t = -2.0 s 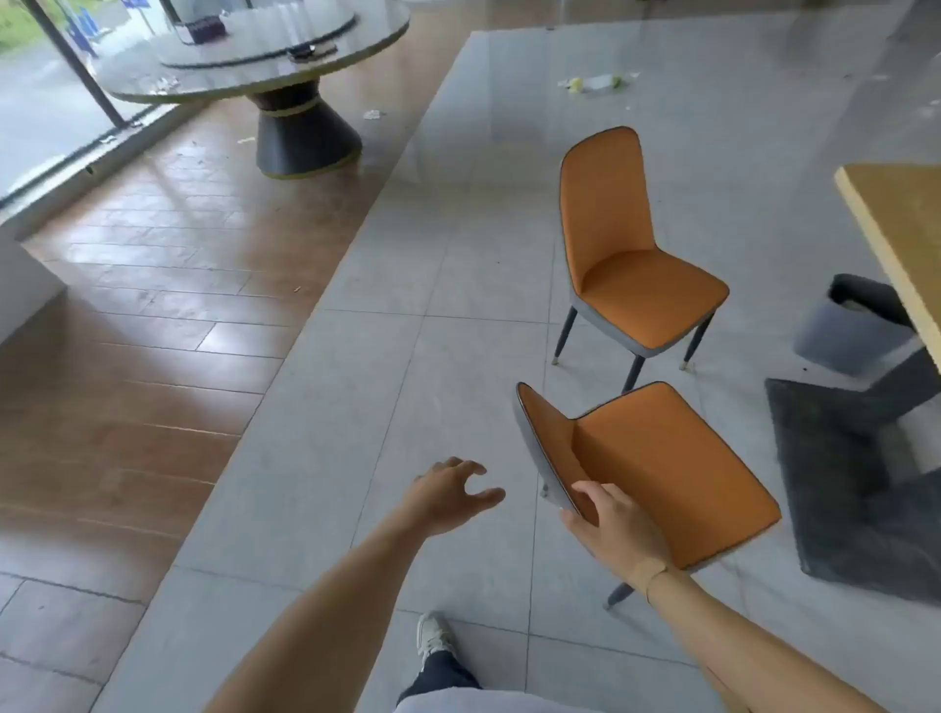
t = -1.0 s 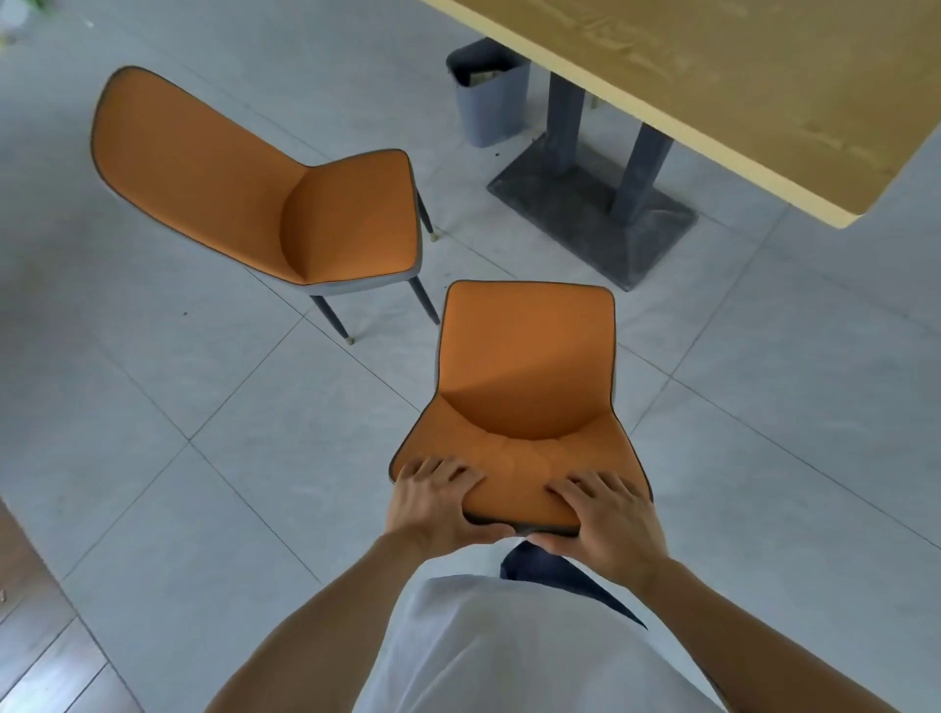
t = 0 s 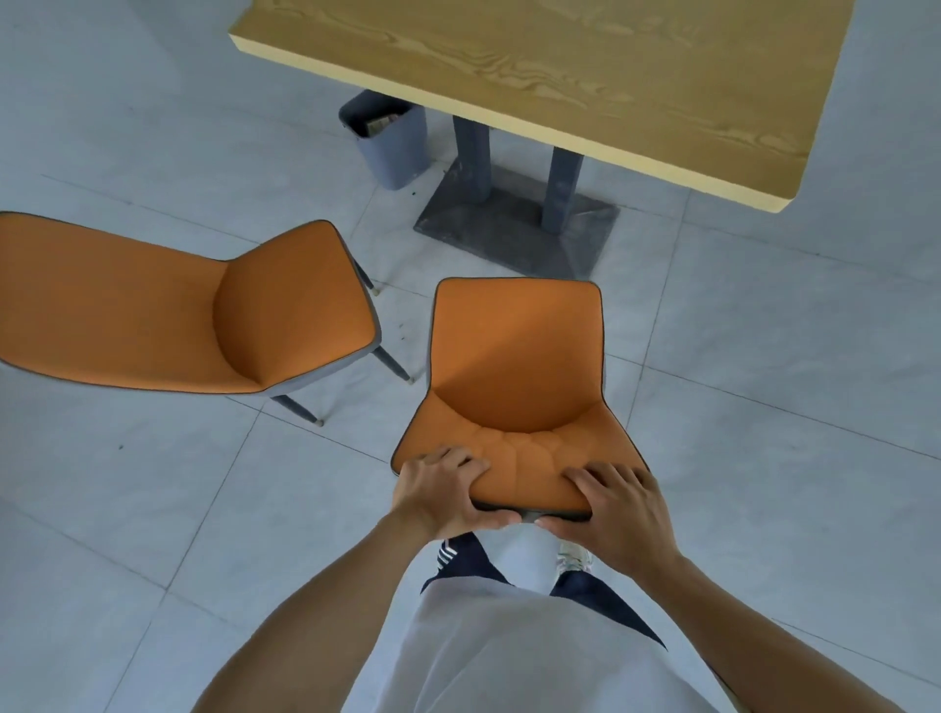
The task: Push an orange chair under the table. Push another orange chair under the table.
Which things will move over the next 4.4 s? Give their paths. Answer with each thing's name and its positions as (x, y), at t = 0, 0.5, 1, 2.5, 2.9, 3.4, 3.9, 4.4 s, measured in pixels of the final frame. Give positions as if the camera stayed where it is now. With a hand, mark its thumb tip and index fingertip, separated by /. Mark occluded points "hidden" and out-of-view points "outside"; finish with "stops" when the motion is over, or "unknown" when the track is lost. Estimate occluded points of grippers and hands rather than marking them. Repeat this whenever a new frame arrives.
orange chair with grey back: (518, 397) (511, 352) (520, 307) (520, 297) (497, 312) stops
left hand: (516, 513)/(487, 458) (475, 412)/(461, 379) (480, 346)/(465, 321) (444, 356)/(433, 310) (375, 460)/(369, 420) (84, 609)/(97, 554) outside outside
right hand: (542, 518)/(572, 482) (498, 425)/(533, 402) (501, 358)/(532, 345) (499, 401)/(530, 366) (446, 481)/(468, 460) (150, 605)/(183, 558) outside outside

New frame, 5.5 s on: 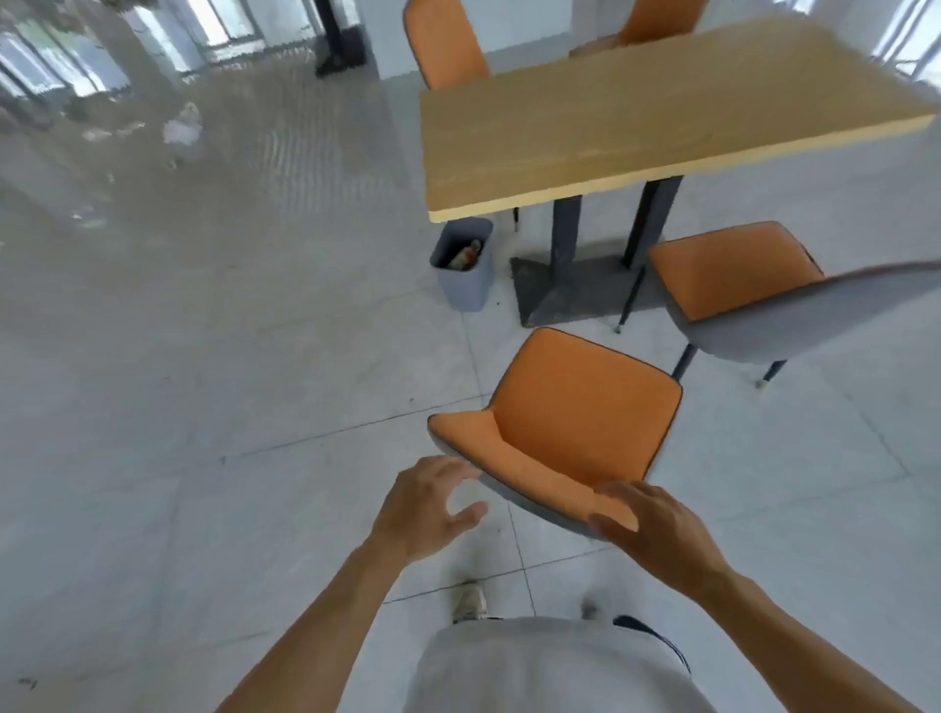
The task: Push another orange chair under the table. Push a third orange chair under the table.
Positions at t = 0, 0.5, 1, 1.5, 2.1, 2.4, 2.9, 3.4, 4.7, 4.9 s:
orange chair with grey back: (566, 434) (560, 432) (558, 432) (582, 416) (610, 373) (608, 353) (605, 319) (604, 311) (550, 276) (550, 276)
left hand: (484, 500)/(475, 466) (480, 464)/(483, 436) (493, 470)/(494, 439) (552, 460)/(533, 432) (652, 413)/(610, 402) (657, 384)/(613, 381) (650, 337)/(608, 337) (645, 325)/(597, 327) (207, 300)/(212, 294) (202, 240)/(207, 236)
right hand: (588, 520)/(590, 497) (543, 532)/(584, 502) (526, 495)/(570, 492) (590, 477)/(620, 466) (693, 412)/(693, 396) (698, 379)/(693, 364) (685, 334)/(686, 323) (678, 320)/(684, 310) (258, 274)/(271, 270) (251, 217)/(265, 218)

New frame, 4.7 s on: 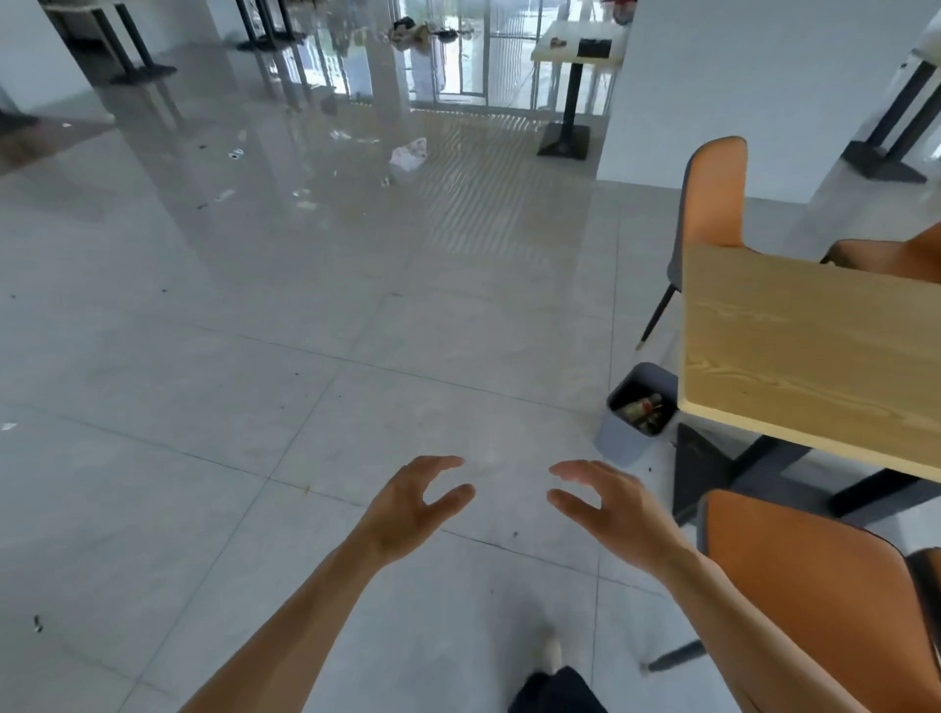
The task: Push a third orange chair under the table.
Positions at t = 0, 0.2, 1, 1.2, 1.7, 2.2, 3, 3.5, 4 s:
orange chair with grey back: (712, 213) (712, 213) (712, 213) (712, 213) (712, 213) (712, 213) (712, 213) (733, 207) (732, 200)
left hand: (471, 488)/(465, 459) (479, 382)/(473, 365) (510, 167)/(508, 174) (535, 138)/(534, 148) (589, 110)/(587, 118) (620, 90)/(619, 102) (724, 124)/(737, 132) (717, 144)/(734, 162) (732, 136)/(742, 154)
right hand: (552, 492)/(550, 469) (549, 386)/(547, 376) (546, 179)/(548, 180) (568, 145)/(571, 151) (618, 111)/(621, 116) (647, 94)/(651, 98) (718, 133)/(725, 144) (711, 140)/(710, 164) (720, 133)/(709, 153)

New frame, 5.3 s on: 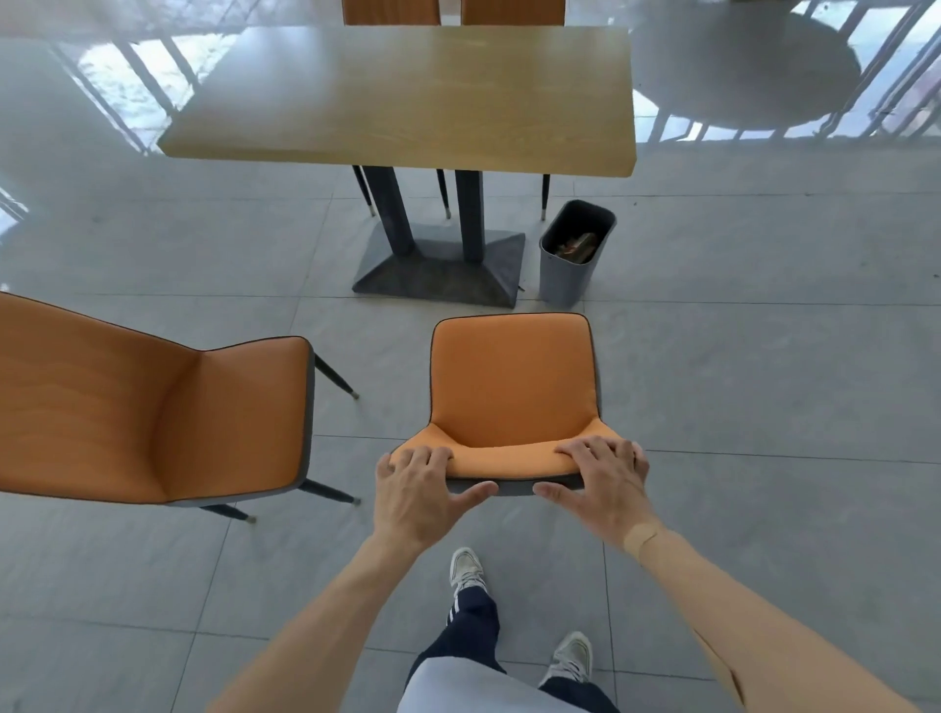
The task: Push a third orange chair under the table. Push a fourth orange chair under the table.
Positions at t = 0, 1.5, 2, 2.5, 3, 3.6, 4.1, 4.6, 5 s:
orange chair with grey back: (512, 409) (476, 314) (479, 296) (476, 294) (470, 304) stops
left hand: (490, 483)/(447, 461) (429, 303)/(417, 296) (434, 276)/(419, 271) (430, 287)/(402, 263) (377, 397)/(363, 384) (134, 682)/(155, 621) outside outside outside
right hand: (536, 482)/(556, 453) (464, 309)/(486, 301) (468, 279)/(487, 274) (468, 294)/(507, 267) (464, 402)/(482, 392) (248, 696)/(274, 640) outside outside outside

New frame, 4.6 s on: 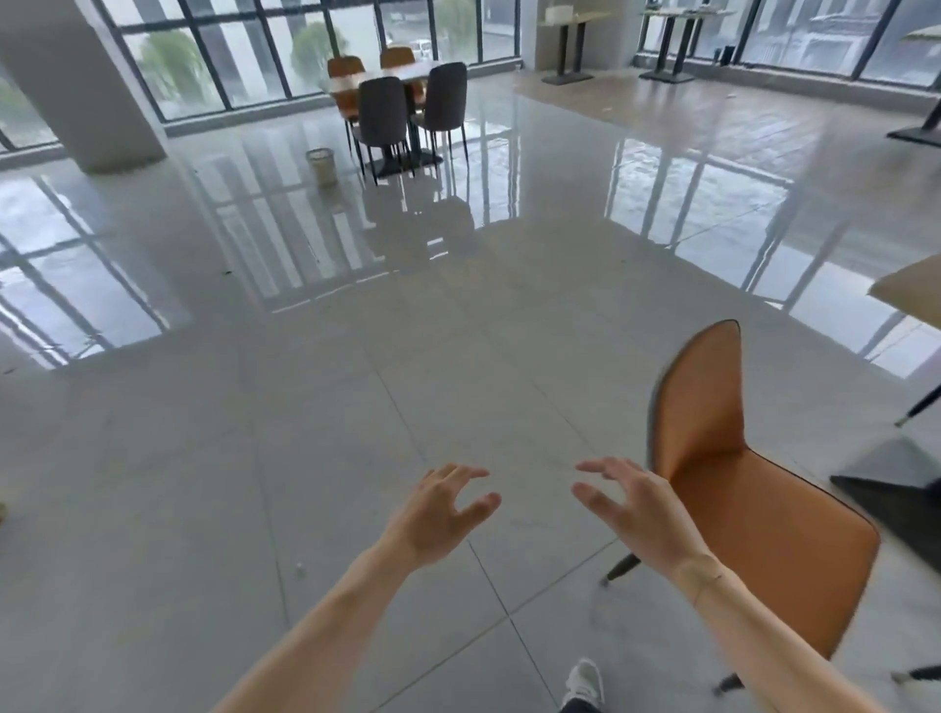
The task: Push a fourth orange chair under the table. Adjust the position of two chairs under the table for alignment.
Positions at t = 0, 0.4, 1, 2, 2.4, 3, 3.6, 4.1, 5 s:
orange chair with grey back: (743, 500) (743, 500) (743, 500) (728, 486) (752, 494) (793, 494) (836, 507) (884, 508) (913, 506)
left hand: (499, 489)/(492, 465) (594, 352)/(586, 346) (680, 330)/(702, 314) (698, 334)/(723, 355) (712, 347)/(724, 362) (781, 396)/(770, 395) (874, 423)/(845, 418) outside/(921, 430) (855, 367)/(834, 359)
right hand: (579, 480)/(576, 464) (654, 349)/(654, 345) (694, 329)/(717, 329) (685, 345)/(688, 387) (706, 362)/(717, 405) (797, 416)/(816, 452) (904, 447)/(919, 479) outside (924, 363)/(917, 367)

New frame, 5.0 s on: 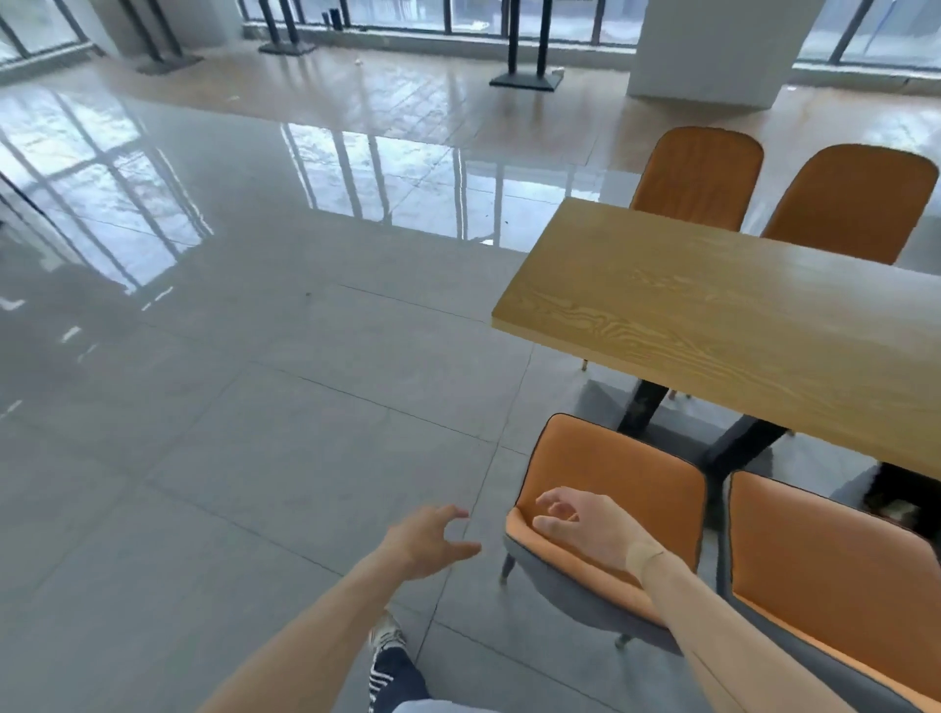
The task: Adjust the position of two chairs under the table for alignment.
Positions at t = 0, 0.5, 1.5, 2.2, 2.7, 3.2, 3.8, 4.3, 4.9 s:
left hand: (472, 534)/(459, 503) (310, 354)/(310, 346) (427, 162)/(427, 158) (491, 109)/(493, 112) (555, 85)/(557, 90) (633, 76)/(637, 84) (738, 94)/(745, 106) (743, 118)/(746, 141) (732, 127)/(734, 148)
right hand: (527, 514)/(529, 498) (376, 334)/(382, 329) (461, 160)/(466, 161) (519, 106)/(524, 113) (581, 82)/(586, 89) (651, 74)/(656, 83) (739, 90)/(743, 103) (721, 124)/(716, 133) (708, 125)/(696, 136)

